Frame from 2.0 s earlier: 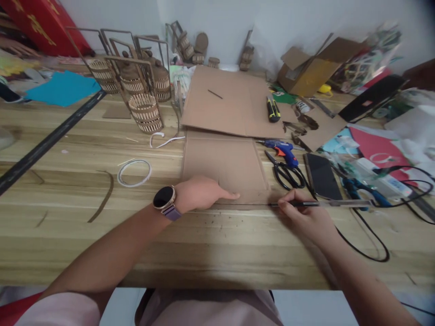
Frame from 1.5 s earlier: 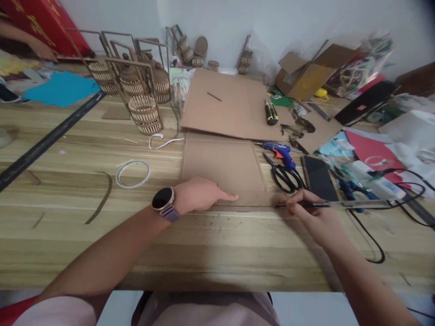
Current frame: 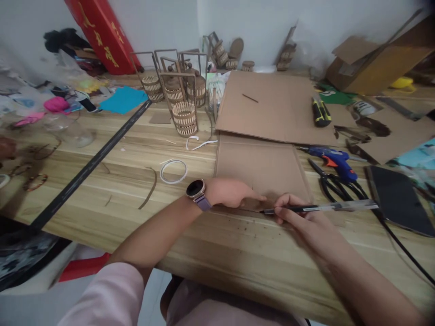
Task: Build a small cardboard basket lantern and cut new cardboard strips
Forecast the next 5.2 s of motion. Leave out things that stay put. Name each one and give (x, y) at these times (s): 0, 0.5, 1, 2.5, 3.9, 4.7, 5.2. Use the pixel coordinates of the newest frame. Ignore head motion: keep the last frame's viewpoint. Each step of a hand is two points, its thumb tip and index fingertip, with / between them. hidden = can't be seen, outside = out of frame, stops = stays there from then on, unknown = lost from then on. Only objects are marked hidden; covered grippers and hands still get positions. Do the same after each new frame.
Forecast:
black and clear pen: (318, 208) (290, 227) (247, 227) (297, 227) (269, 224) (318, 177) (278, 182)
long cardboard strip: (272, 203) (277, 206) (271, 208) (272, 204) hidden (264, 207) (269, 208)
left hand: (241, 203)/(265, 200) (230, 203)/(253, 208) (228, 195)/(254, 205) (231, 203)/(254, 205) unknown
right hand: (273, 206)/(277, 213) (246, 216)/(246, 216) (219, 212)/(220, 213) (260, 214)/(262, 221) (235, 212)/(236, 215) (318, 184)/(315, 182) (336, 173)/(335, 179)

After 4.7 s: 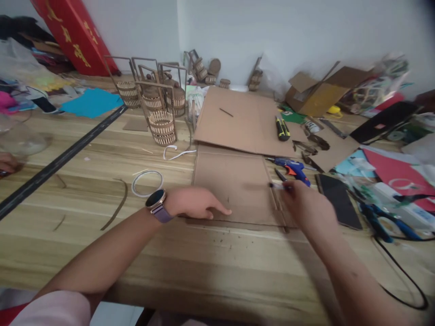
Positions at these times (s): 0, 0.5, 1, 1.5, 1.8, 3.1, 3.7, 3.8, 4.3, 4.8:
black and clear pen: (281, 186) (250, 191) stops
yellow and black utility knife: (282, 129) (282, 129) (282, 129) (288, 125) (288, 156) (270, 206) (287, 230) (278, 224) (250, 223) (245, 224)
long cardboard strip: (239, 216) (244, 215) (239, 208) (240, 209) (239, 207) (230, 202) (230, 202) (230, 202) (233, 204) (236, 206)
left hand: (212, 217)/(231, 214) (226, 218)/(224, 219) (220, 206)/(223, 206) (220, 208)/(222, 207) (221, 206)/(223, 207) (207, 318)/(231, 316) (216, 187)/(222, 183) (225, 189)/(226, 178) unknown
right hand: (282, 191)/(280, 189) (295, 181)/(295, 186) (294, 144)/(294, 148) (280, 121)/(283, 120) (283, 143)/(277, 145) (263, 198)/(258, 190) (267, 216)/(268, 224) (262, 224)/(265, 230) (247, 222)/(254, 226) (249, 222)/(253, 228)

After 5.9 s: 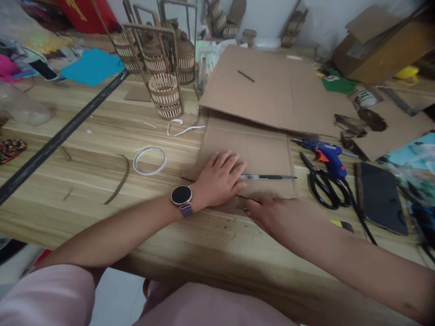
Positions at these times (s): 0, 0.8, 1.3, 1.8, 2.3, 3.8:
yellow and black utility knife: (336, 224) (333, 229) (336, 231) (341, 230) (343, 231) (371, 238)
right hand: (265, 212)/(257, 214) (265, 212)/(248, 210) (270, 212)/(252, 214) (274, 212)/(256, 216) (279, 214)/(260, 217) (295, 218)/(266, 214)

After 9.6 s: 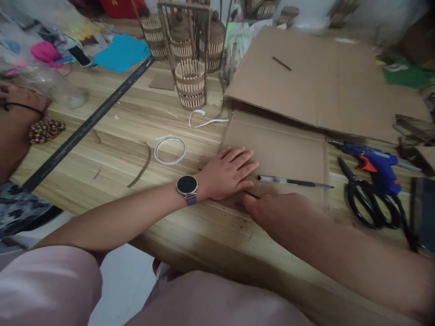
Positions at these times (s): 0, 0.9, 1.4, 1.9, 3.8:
long cardboard strip: (264, 190) (265, 192) (273, 195) stops
left hand: (252, 185)/(256, 164) (252, 184)/(256, 164) (259, 188)/(261, 167) (262, 189)/(263, 167) (263, 194)/(271, 168)
right hand: (273, 210)/(251, 207) (291, 219)/(273, 222) unknown

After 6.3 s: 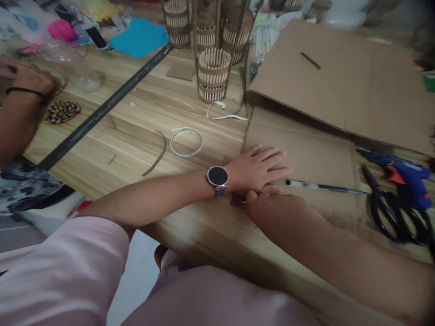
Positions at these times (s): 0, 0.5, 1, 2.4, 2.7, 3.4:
black and clear pen: (325, 187) (325, 187) (325, 187) (325, 187) (306, 184) (325, 164)
yellow and black utility knife: hidden hidden (248, 204) (315, 204) (317, 193) (353, 197)
long cardboard strip: (292, 192) (293, 192) (293, 192) (293, 196) (295, 199) (294, 182)
right hand: (274, 206)/(261, 203) (295, 212)/(279, 215) (268, 206)/(265, 209) (315, 206)/(320, 212) (319, 197)/(321, 195) (338, 241)/(325, 222)

